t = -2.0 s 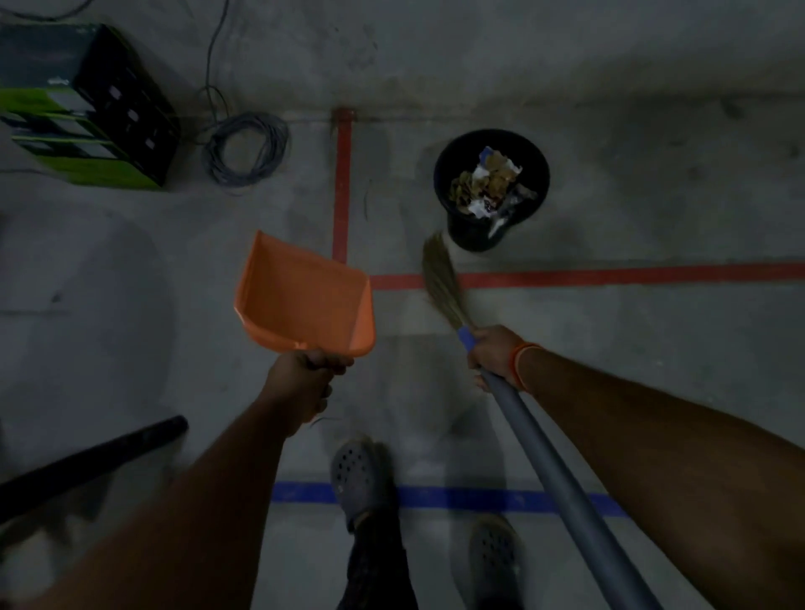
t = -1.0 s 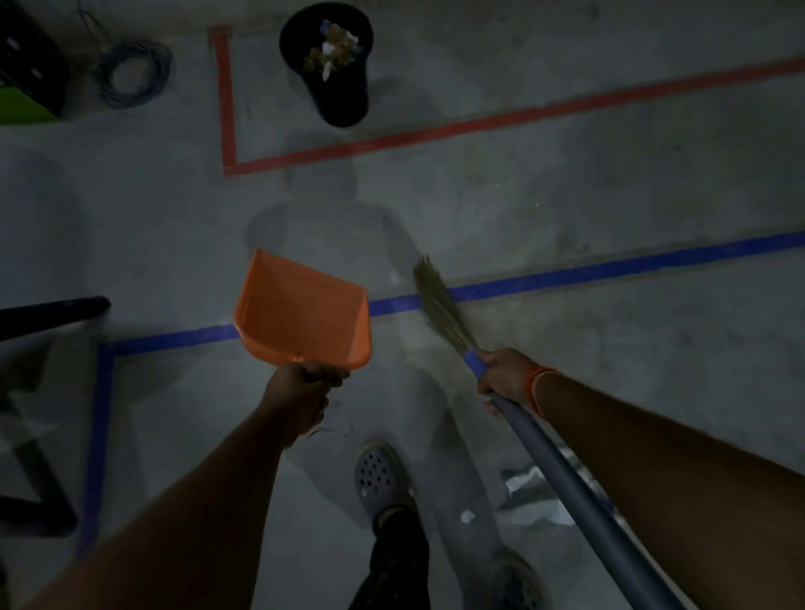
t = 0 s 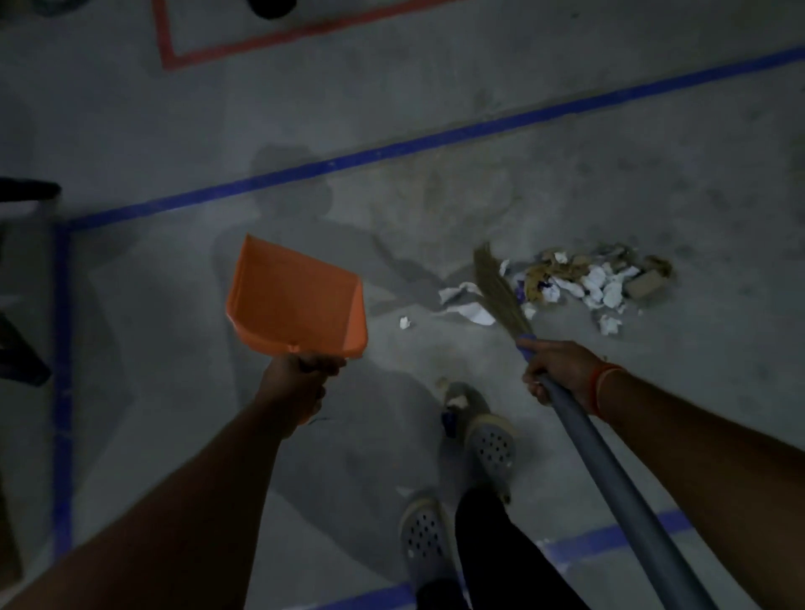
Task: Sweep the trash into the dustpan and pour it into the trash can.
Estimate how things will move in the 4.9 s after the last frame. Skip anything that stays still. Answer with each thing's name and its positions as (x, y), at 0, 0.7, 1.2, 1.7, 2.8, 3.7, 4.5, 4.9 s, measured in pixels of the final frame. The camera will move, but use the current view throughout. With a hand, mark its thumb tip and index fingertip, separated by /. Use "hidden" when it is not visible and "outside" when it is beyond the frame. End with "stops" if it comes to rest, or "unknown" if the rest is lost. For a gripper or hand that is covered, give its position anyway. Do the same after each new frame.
orange plastic dustpan: (297, 304) (256, 414) (261, 459) (370, 429) (487, 392) (482, 390) (501, 375) (499, 380)
grass broom with blue-grey handle: (528, 350) (414, 416) (454, 460) (584, 497) (747, 493) (674, 374) (599, 396) (597, 421)
heap of crumpled paper and wrappers: (563, 282) (563, 282) (563, 282) (541, 294) (543, 296) (511, 261) (459, 278) (451, 296)
left hand: (316, 378)/(339, 369) (292, 489)/(316, 471) (294, 537)/(319, 518) (393, 507)/(416, 496) (489, 464)/(507, 467) (451, 424)/(464, 427) (481, 404)/(487, 405) (484, 407)/(493, 406)
right hand: (531, 369)/(516, 347) (422, 454)/(405, 419) (460, 495)/(447, 464) (605, 558)/(579, 509) (778, 558)/(761, 520) (680, 411)/(694, 376) (637, 445)/(629, 409) (635, 466)/(639, 447)

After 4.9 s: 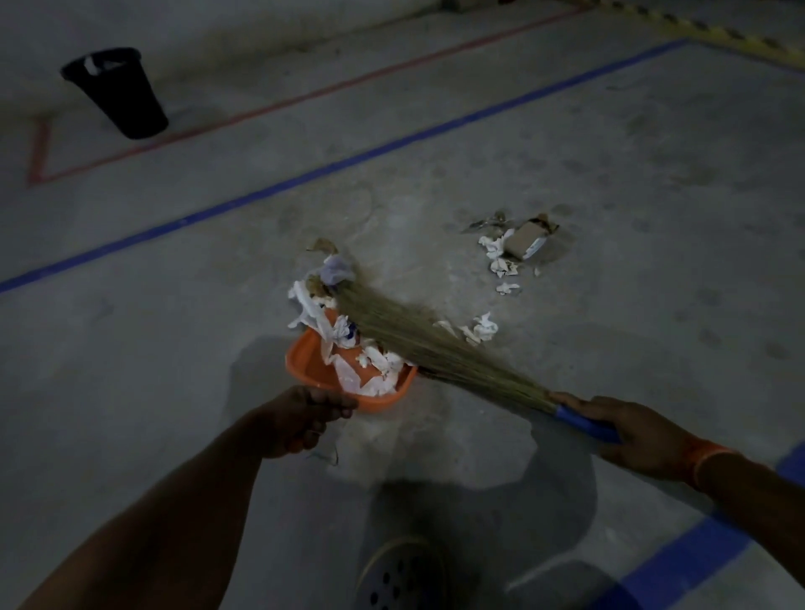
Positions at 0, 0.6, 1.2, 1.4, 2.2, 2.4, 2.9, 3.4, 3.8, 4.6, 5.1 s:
orange plastic dustpan: (350, 365) (336, 379) (313, 438) (339, 446) (368, 417) (361, 402) (280, 408) (266, 373) (273, 371) (161, 180) outside
grass broom with blue-grey handle: (503, 386) (528, 392) (610, 414) (593, 422) (517, 451) (513, 416) (463, 312) (422, 303) (399, 353) (317, 179) outside
heap of crumpled paper and wrappers: (350, 337) (349, 362) (324, 412) (346, 421) (361, 399) (357, 392) (277, 402) (262, 371) (274, 358) (172, 199) (85, 38)
left hand: (336, 413)/(353, 409) (319, 439)/(335, 434) (253, 521)/(274, 519) (274, 531)/(295, 530) (338, 482)/(356, 478) (325, 478)/(346, 476) (240, 490)/(261, 487) (221, 442)/(244, 435) (245, 426)/(264, 419) (139, 235)/(158, 225) (40, 28)/(57, 17)
right hand: (588, 444)/(565, 395) (630, 477)/(596, 416) (668, 489)/(641, 423) (649, 494)/(627, 430) (617, 549)/(579, 474) (607, 515)/(569, 447) (522, 366)/(505, 319) (468, 337)/(445, 300) (466, 386)/(435, 348) (396, 198)/(355, 160) outside

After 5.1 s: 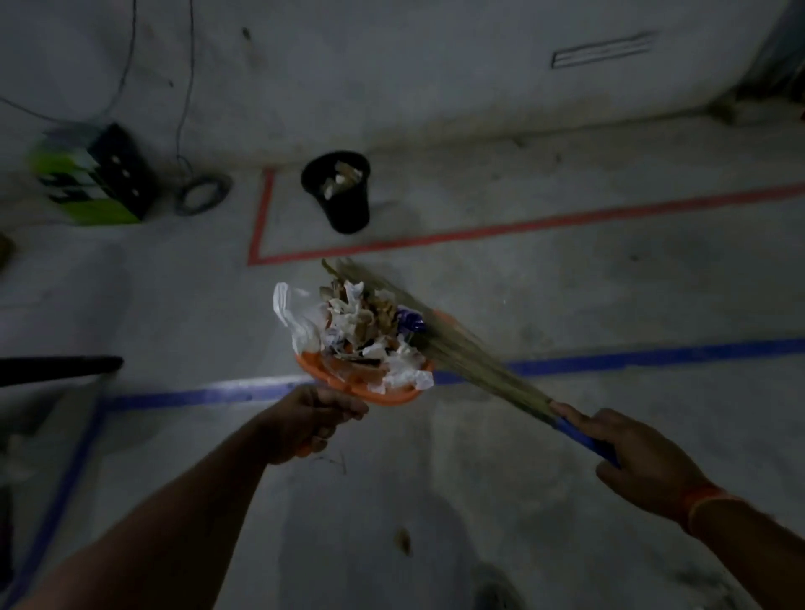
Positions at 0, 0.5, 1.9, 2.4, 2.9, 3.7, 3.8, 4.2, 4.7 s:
orange plastic dustpan: (371, 358) (315, 183) hidden hidden (289, 122) (314, 248) (306, 293) (252, 490) outside
grass broom with blue-grey handle: (509, 387) (410, 192) (393, 159) (389, 153) (391, 153) (469, 308) (474, 362) outside outside
heap of crumpled paper and wrappers: (361, 335) (313, 188) hidden (329, 173) stops
left hand: (342, 416)/(361, 417) (299, 220)/(313, 215) unknown
right hand: (592, 460)/(562, 398) (457, 224)/(435, 183) (421, 182)/(411, 159) (418, 180)/(405, 151) (410, 182)/(395, 168) (476, 350)/(467, 336) (485, 414)/(474, 395) outside outside

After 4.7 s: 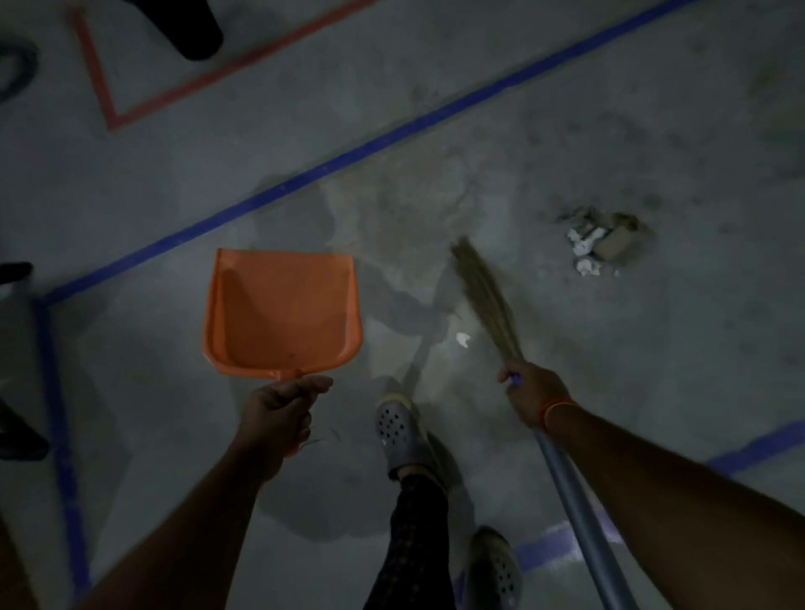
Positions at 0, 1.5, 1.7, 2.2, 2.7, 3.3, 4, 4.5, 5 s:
orange plastic dustpan: (283, 316) (542, 352) (563, 353) (582, 311) (598, 317) (564, 333) (547, 333) (544, 340) (545, 371)
grass broom with blue-grey handle: (513, 362) (785, 335) (795, 305) (733, 280) (720, 332) (709, 360) (709, 333) (716, 330) (700, 370)
brown cardboard piece with paper scraps: (608, 244) (608, 244) (608, 244) (608, 244) (585, 289) (532, 322) (500, 311) (494, 322) (493, 355)
left hand: (311, 391)/(327, 385) (540, 415)/(554, 423) (565, 407)/(578, 415) (559, 357)/(570, 357) (576, 353)/(590, 352) (554, 374)/(567, 372) (535, 375)/(547, 372) (526, 385)/(536, 385) (508, 416)/(523, 420)
right hand: (515, 392)/(503, 385) (789, 379)/(780, 368) (803, 342)/(792, 337) (766, 317)/(755, 316) (776, 363)/(759, 356) (780, 405)/(767, 404) (778, 386)/(763, 384) (778, 388)/(764, 386) (738, 425)/(726, 417)

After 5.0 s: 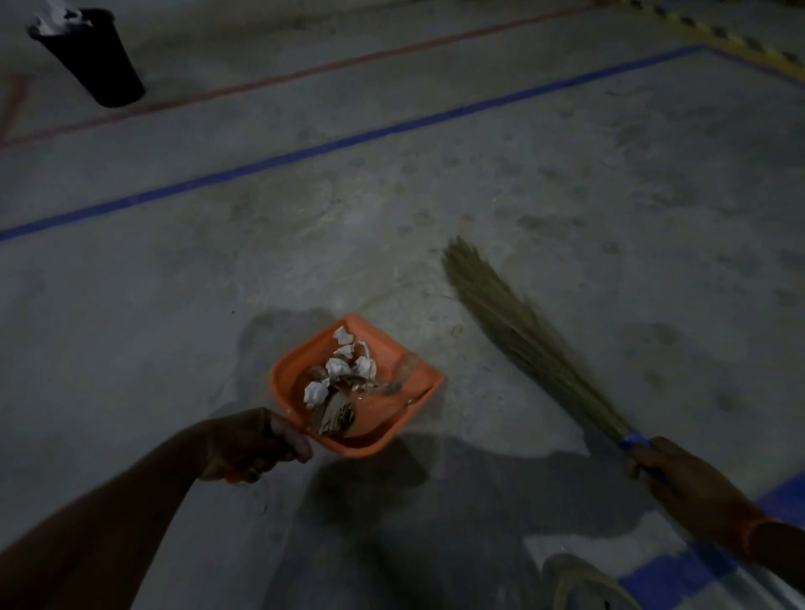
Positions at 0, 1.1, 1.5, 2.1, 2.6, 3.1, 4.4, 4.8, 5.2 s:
orange plastic dustpan: (352, 386) (371, 376) (357, 347) (333, 346) (323, 353) (261, 347) (88, 145) (57, 96) (134, 299)
grass broom with blue-grey handle: (585, 396) (526, 424) (556, 362) (485, 339) (481, 349) (506, 337) (382, 122) (311, 133) (348, 192)
brown cardboard piece with paper scraps: (336, 396) (358, 381) (339, 362) (324, 359) (319, 365) (255, 358) (147, 266) (129, 223) (173, 372)
left hand: (282, 456)/(303, 463) (325, 434)/(337, 437) (302, 423)/(322, 420) (282, 423)/(305, 419) (276, 433)/(297, 429) (219, 434)/(240, 424) (116, 262)/(142, 229) (28, 172)/(64, 176) (118, 404)/(143, 388)
right hand: (654, 486)/(628, 468) (604, 498)/(585, 495) (629, 446)/(617, 448) (565, 409)/(548, 411) (549, 404)/(533, 407) (563, 404)/(541, 398) (408, 169)/(399, 162) (334, 169)/(319, 158) (377, 222)/(365, 215)

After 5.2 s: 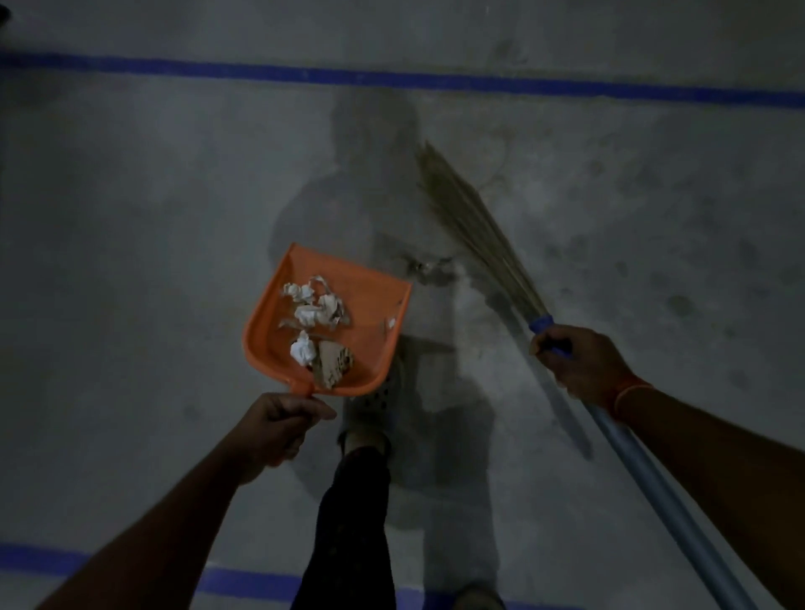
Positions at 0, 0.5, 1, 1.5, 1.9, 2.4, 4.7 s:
orange plastic dustpan: (327, 323) (381, 374) (397, 336) (328, 209) outside outside outside
grass broom with blue-grey handle: (532, 311) (525, 350) (540, 376) (514, 261) outside outside outside
brown cardboard piece with paper scraps: (324, 346) (380, 395) (401, 352) (334, 232) outside outside outside
left hand: (308, 415)/(328, 418) (362, 446)/(380, 444) (387, 399)/(405, 398) (321, 304)/(347, 300) outside outside outside
right hand: (541, 354)/(536, 354) (552, 389)/(546, 392) (587, 429)/(581, 432) (577, 335)/(563, 332) (497, 5)/outside outside outside

